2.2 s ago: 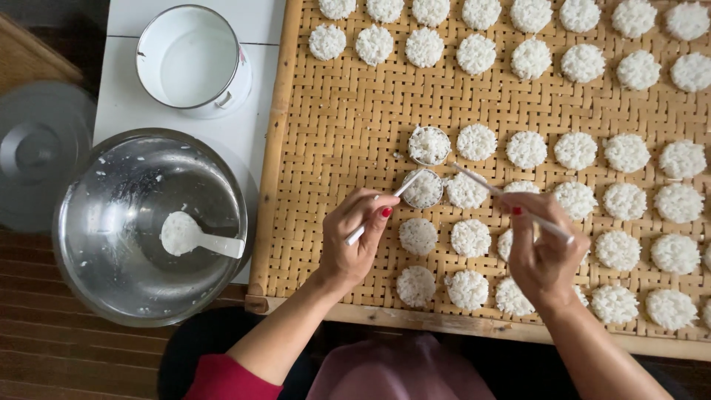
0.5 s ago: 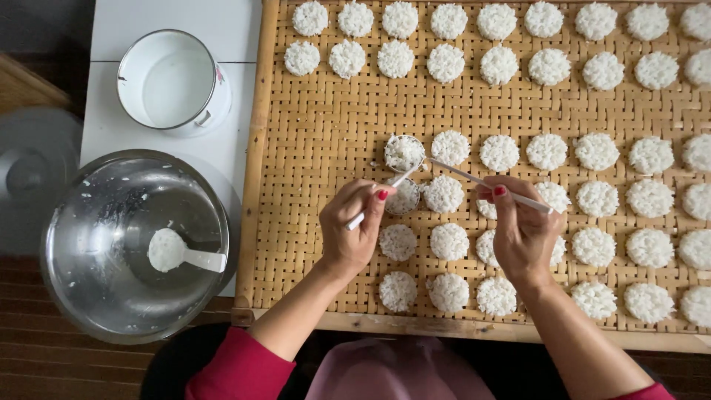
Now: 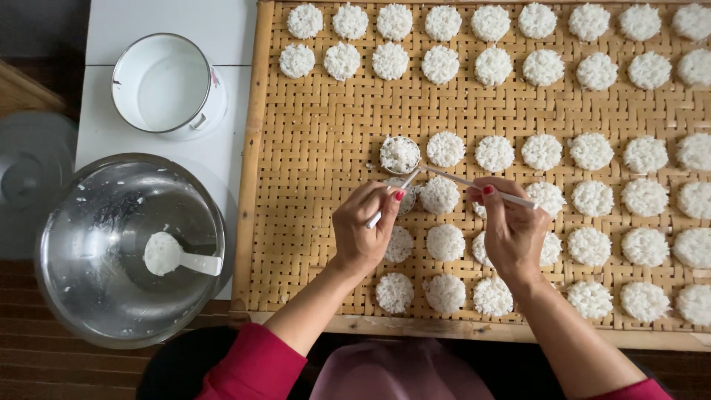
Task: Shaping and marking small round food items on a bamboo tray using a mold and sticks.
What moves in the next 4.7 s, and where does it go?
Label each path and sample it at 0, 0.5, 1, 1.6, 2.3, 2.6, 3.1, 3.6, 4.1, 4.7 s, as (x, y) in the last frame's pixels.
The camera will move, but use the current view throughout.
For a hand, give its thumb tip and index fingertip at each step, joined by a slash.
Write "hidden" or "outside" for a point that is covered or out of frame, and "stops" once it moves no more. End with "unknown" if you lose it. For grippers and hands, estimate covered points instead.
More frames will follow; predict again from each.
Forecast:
white chopstick: (393, 198) (378, 192) (358, 197) (352, 192) (347, 193) (345, 193) (358, 191) stops
white chopstick: (481, 187) (467, 185) (462, 188) (446, 191) (424, 190) (429, 188) (451, 186) (438, 182) stops
left hand: (396, 193)/(396, 203) (381, 182)/(388, 188) (359, 193)/(369, 191) (354, 189)/(363, 186) (349, 185)/(354, 188) (343, 185)/(353, 188) (359, 184)/(367, 183) (360, 187)/(366, 184) (365, 189)/(370, 181) (365, 191)/(372, 183)
right hand: (491, 182)/(475, 180) (478, 186)/(462, 177) (473, 188)/(457, 180) (457, 192)/(441, 184) (431, 195)/(421, 185) (436, 190)/(424, 180) (462, 186)/(447, 176) (452, 188)/(438, 176) (450, 184)/(438, 174) (454, 182)/(440, 172)

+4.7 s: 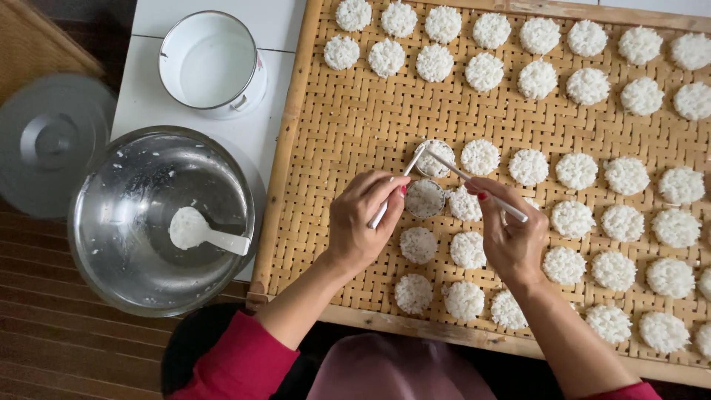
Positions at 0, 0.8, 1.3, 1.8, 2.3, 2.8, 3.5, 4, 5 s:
white chopstick: (398, 187) (364, 180) (362, 182) (364, 182) (365, 180) (368, 180) (371, 180) stops
white chopstick: (477, 184) (476, 183) (469, 177) (472, 183) (480, 182) (505, 188) (503, 188) (501, 183) (505, 197)
left hand: (399, 187)/(406, 180) (364, 182)/(370, 168) (362, 183)/(368, 169) (365, 181)/(370, 168) (365, 182)/(370, 168) (368, 181)/(373, 167) (369, 184)/(373, 170) stops
right hand: (488, 188)/(475, 178) (485, 186)/(474, 178) (476, 183)/(464, 172) (481, 188)/(466, 181) (492, 183)/(476, 176) (523, 185)/(501, 182) (518, 186)/(506, 185) (518, 179)/(500, 179) (514, 194)/(495, 190)

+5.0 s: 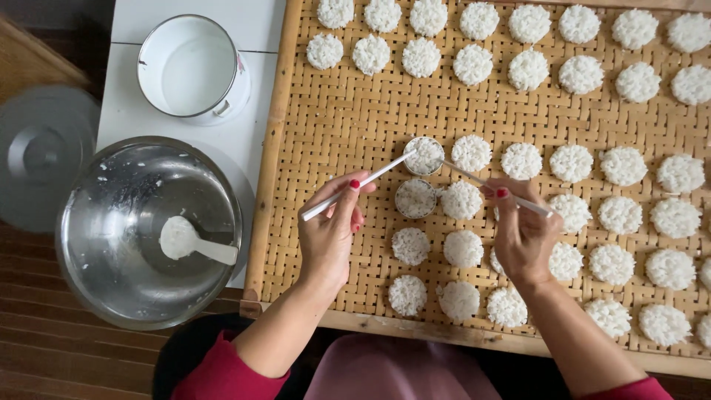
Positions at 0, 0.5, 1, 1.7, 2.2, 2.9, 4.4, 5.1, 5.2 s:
white chopstick: (359, 184) (357, 186) (358, 186) (358, 186) (355, 184) (368, 167) (367, 192) (358, 186) (358, 187)
white chopstick: (497, 188) (486, 198) (488, 194) (475, 197) (455, 191) (490, 131) (494, 172) (485, 168) (491, 168)
left hand: (358, 186)/(364, 171) (355, 187)/(362, 173) (355, 189)/(362, 173) (356, 189)/(362, 175) (353, 186)/(359, 171) (373, 166)/(377, 157) (371, 194)/(379, 182) (362, 186)/(372, 171) (362, 186)/(372, 171)
right hand: (505, 184)/(486, 181) (495, 199)/(479, 197) (499, 196)/(482, 195) (482, 201)/(470, 194) (461, 201)/(452, 193) (511, 119)/(488, 129) (518, 159)/(497, 169) (509, 159)/(490, 165) (515, 158)/(495, 162)

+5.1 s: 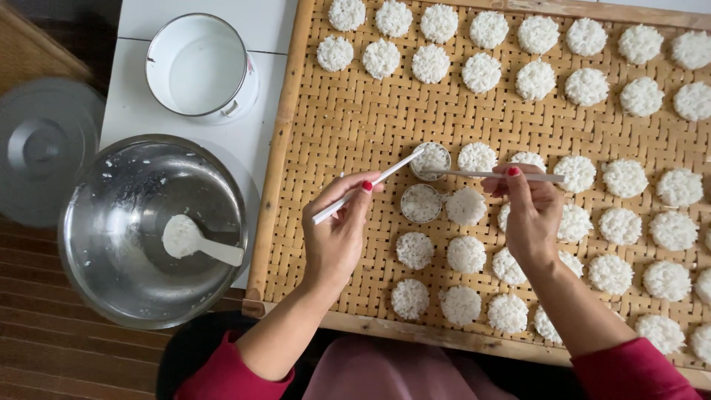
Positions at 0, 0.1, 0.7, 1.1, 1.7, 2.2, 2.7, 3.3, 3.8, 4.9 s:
white chopstick: (368, 186) (367, 186) (369, 184) (370, 185) (367, 185) (367, 185) (368, 185) (369, 186) (370, 186) (428, 211)
white chopstick: (492, 174) (498, 175) (502, 175) (503, 172) (512, 173) (519, 173) (511, 165) (505, 165) (488, 172) (479, 240)
left hand: (372, 186)/(382, 171) (372, 186)/(382, 171) (374, 185)/(383, 171) (374, 186)/(383, 172) (377, 191)/(379, 173) (375, 192)/(379, 173) (377, 192)/(380, 172) (378, 192)/(379, 173) (374, 186)/(383, 172) (429, 213)/(438, 206)
right hand: (517, 167)/(498, 172) (522, 167)/(503, 170) (526, 165)/(507, 168) (528, 163)/(510, 165) (533, 168)/(521, 173) (541, 168)/(528, 171) (529, 165)/(521, 165) (523, 166)/(512, 162) (508, 168)/(492, 168) (479, 244)/(473, 241)

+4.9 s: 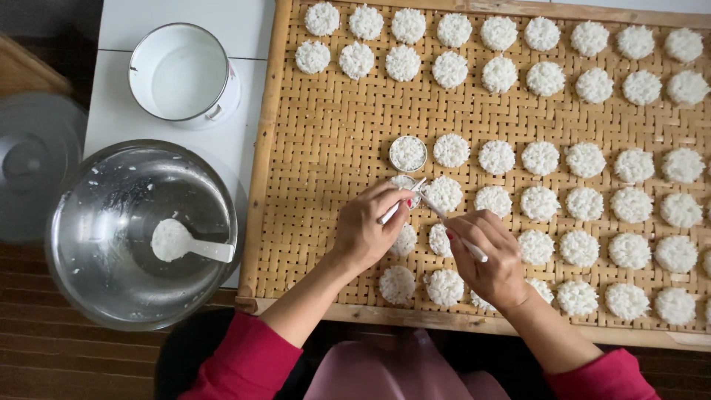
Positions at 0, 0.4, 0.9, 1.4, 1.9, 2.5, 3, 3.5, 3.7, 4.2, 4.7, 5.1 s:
white chopstick: (403, 200) (401, 201) (381, 185) (381, 183) (364, 187) (358, 185) stops
white chopstick: (451, 223) (451, 221) (436, 195) (453, 193) (450, 188) (451, 187) (464, 187) (461, 181) (464, 184) stops
left hand: (404, 202)/(412, 195) (401, 201)/(410, 197) (387, 183)/(391, 178) (384, 184)/(389, 175) (368, 189)/(374, 177) (362, 183)/(367, 174) stops
right hand: (451, 227)/(446, 225) (448, 225)/(444, 220) (438, 203)/(429, 194) (459, 195)/(449, 190) (458, 192)/(445, 187) (461, 189)/(448, 188) (472, 189)/(459, 189) (470, 184)/(456, 181) (472, 185)/(460, 183) (480, 183)/(466, 181) (479, 186)/(464, 187) (477, 185)/(463, 186)

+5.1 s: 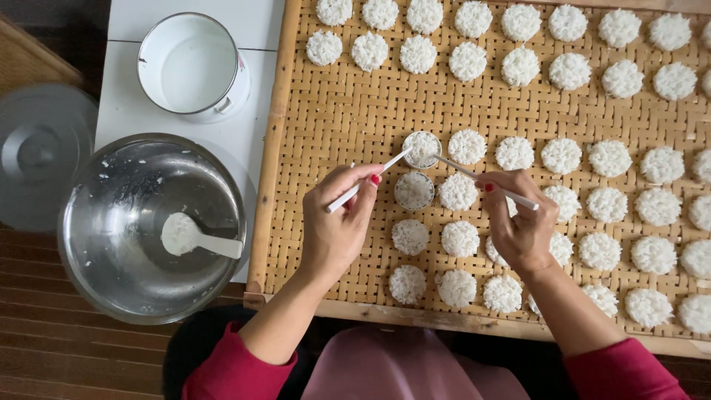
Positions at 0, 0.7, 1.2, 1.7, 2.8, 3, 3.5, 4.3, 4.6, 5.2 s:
white chopstick: (485, 181) (477, 181) (477, 174) (474, 171) (470, 198) (460, 209) (465, 202) (474, 207) (472, 218) (497, 208)
right hand: (494, 180)/(479, 181) (485, 181)/(472, 181) (485, 177)/(472, 172) (480, 175)/(468, 170) (482, 199)/(465, 197) (467, 210)/(456, 211) (476, 202)/(462, 200) (482, 207)/(470, 206) (481, 216)/(468, 217) (505, 204)/(491, 207)

